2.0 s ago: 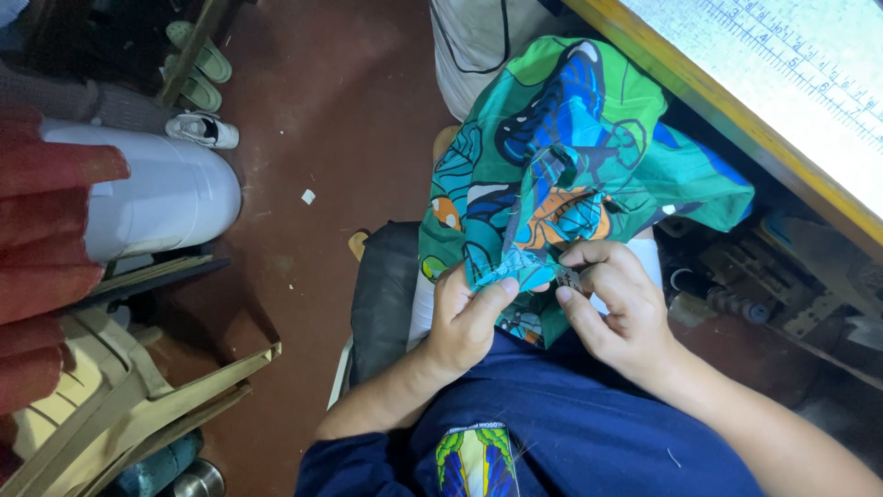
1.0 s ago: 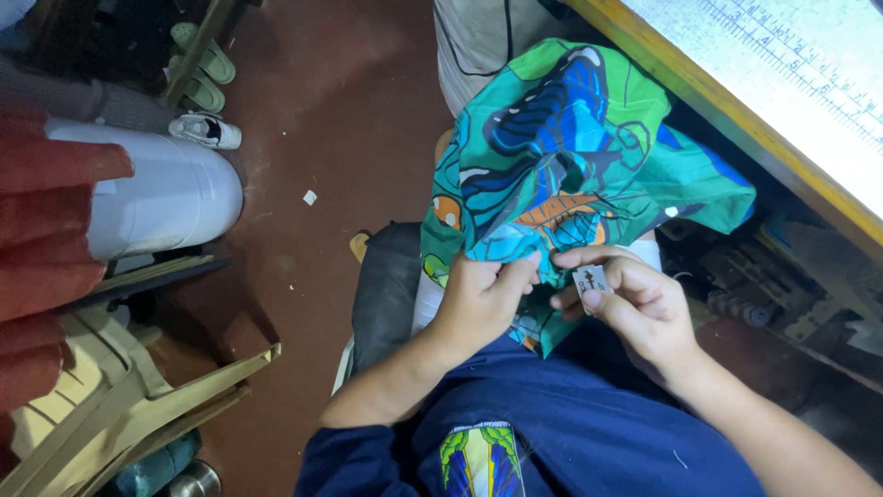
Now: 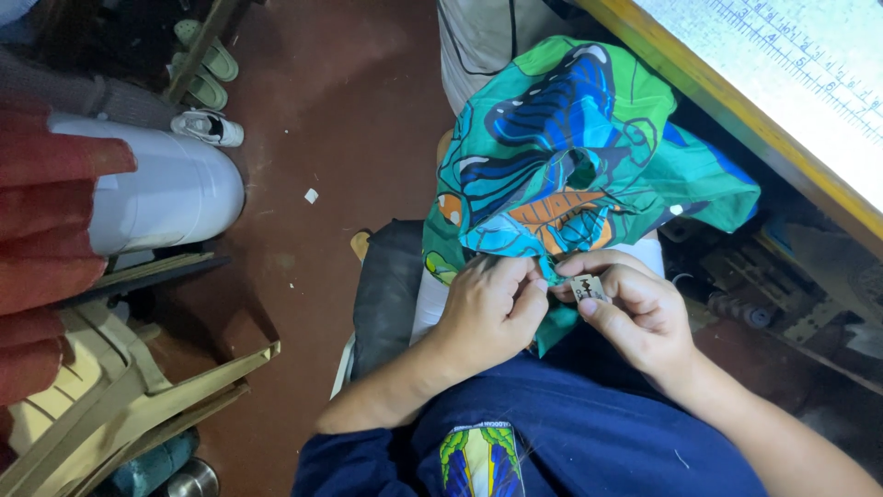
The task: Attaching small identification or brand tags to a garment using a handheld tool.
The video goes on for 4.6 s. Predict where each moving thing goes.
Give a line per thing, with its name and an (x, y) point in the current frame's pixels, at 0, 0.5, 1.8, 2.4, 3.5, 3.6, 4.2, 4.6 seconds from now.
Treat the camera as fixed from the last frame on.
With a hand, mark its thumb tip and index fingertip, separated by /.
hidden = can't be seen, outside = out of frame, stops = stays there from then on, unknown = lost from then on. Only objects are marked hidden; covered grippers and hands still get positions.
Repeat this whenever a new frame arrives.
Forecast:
metal razor blade: (588, 289) (575, 288) (569, 288) (575, 288) (575, 293) (575, 295) (573, 292) (572, 286)
left hand: (539, 282)/(537, 283) (537, 279)/(535, 284) (538, 281)/(537, 289) (533, 280)/(533, 286) (531, 279)/(523, 300) (529, 279)/(524, 300) (529, 275)/(511, 305) (529, 268)/(523, 288)
right hand: (575, 301)/(598, 323) (569, 292)/(595, 318) (563, 290)/(584, 310) (570, 292)/(594, 316) (563, 302)/(591, 326) (565, 300)/(592, 324) (565, 296)/(592, 319) (566, 290)/(592, 313)

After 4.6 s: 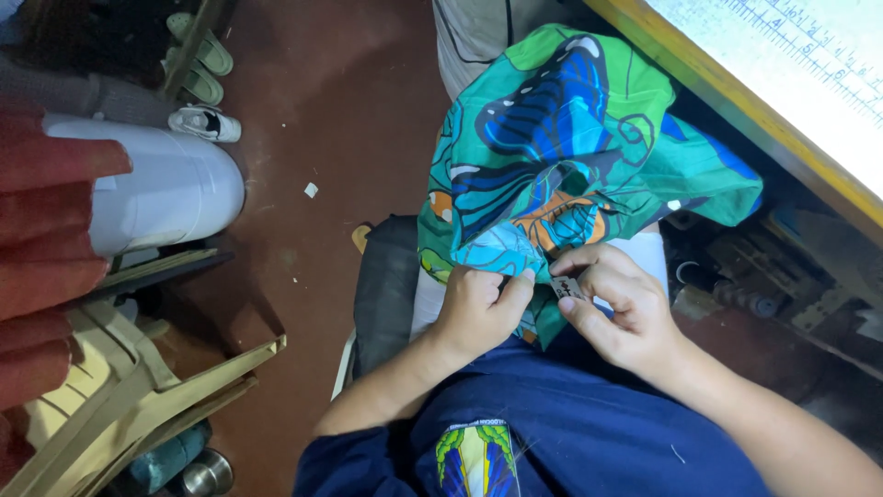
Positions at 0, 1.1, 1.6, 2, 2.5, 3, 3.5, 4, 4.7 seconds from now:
left hand: (524, 269)/(518, 290) (525, 274)/(511, 301) (524, 272)/(506, 302) (521, 270)/(517, 298) (527, 270)/(535, 292) (526, 271)/(538, 278) (531, 275)/(536, 276) (527, 278)/(533, 278) (531, 286)/(529, 297)
right hand: (561, 293)/(588, 316) (561, 295)/(589, 318) (563, 293)/(590, 316) (567, 289)/(596, 310) (563, 301)/(588, 322) (564, 287)/(586, 310) (555, 287)/(574, 303) (551, 283)/(573, 303) (571, 301)/(590, 316)

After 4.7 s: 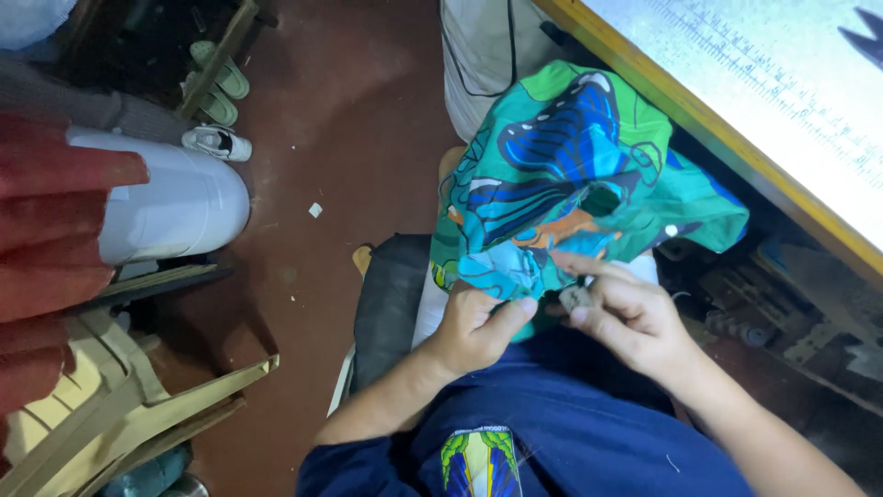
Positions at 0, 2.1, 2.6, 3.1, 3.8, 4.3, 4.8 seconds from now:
green butterfly-print garment: (573, 191) (589, 230) (579, 249) (572, 260) (572, 247) (543, 229) (546, 211)
metal razor blade: (575, 298) outside hidden hidden (733, 288) (700, 246) (665, 257)
left hand: (537, 292)/(535, 303) (305, 162)/(310, 148) (393, 273)/(378, 283) (453, 36)/(450, 47) (557, 233)/(552, 164) (635, 224)/(665, 209) (656, 239)/(635, 257)
right hand: (573, 309)/(592, 325) outside unknown

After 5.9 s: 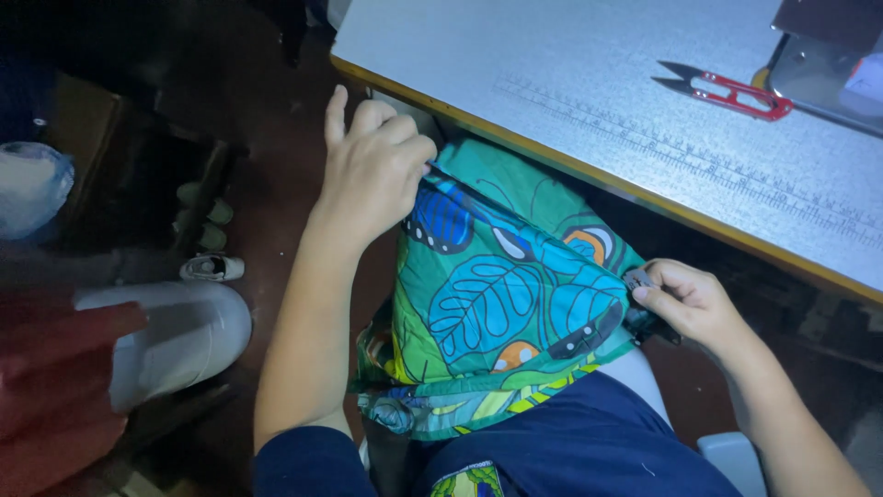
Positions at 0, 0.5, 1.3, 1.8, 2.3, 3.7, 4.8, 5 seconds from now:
green butterfly-print garment: (504, 290) (473, 286) (564, 289) (544, 295) (521, 302) (521, 291) (502, 296) (502, 287)
metal razor blade: (639, 280) (644, 289) hidden hidden (806, 290) hidden (568, 333) (553, 303)
left hand: (424, 158)/(417, 166) (341, 164)/(336, 153) (402, 237)/(384, 240) (384, 299)/(381, 302) (368, 285)/(363, 262) (448, 234)/(427, 195) (525, 258)/(460, 251) (478, 263)/(461, 261)
right hand: (637, 290)/(662, 306) (636, 308)/(644, 320) (666, 366)/(683, 373) unknown

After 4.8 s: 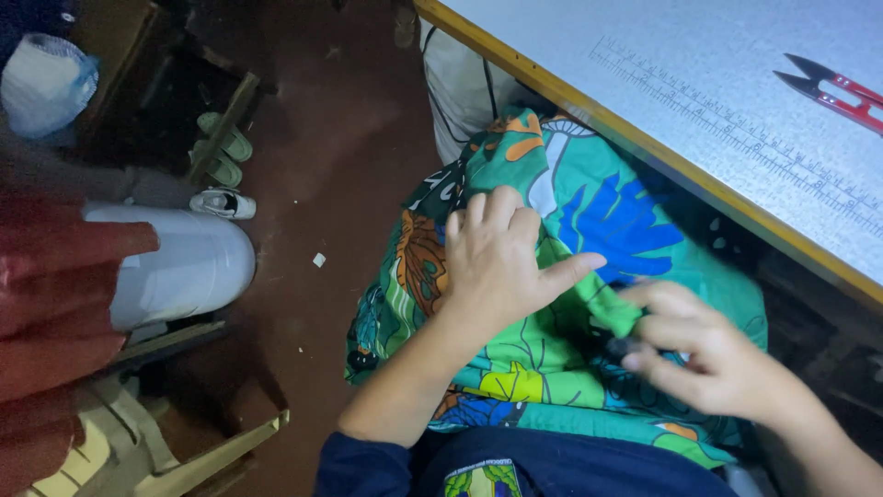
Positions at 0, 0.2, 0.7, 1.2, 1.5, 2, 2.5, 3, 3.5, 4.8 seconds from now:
green butterfly-print garment: (559, 297) (561, 287) (558, 284) stops
metal razor blade: (621, 347) (609, 313) (584, 238) (563, 225) (556, 228) (546, 231) (539, 231) (540, 234) stops
left hand: (601, 262)/(522, 242) (536, 257)/(518, 252) (525, 250)/(524, 261) (518, 253)/(516, 263) (515, 256)/(510, 265) (517, 260)/(512, 272) (511, 269)/(512, 283) stops
right hand: (630, 360)/(646, 364) (571, 407)/(604, 402) (582, 257)/(590, 265) (563, 232)/(569, 243) (553, 232)/(566, 244) (547, 234)/(559, 246) (544, 235)/(559, 244) (545, 240)/(558, 248) stops

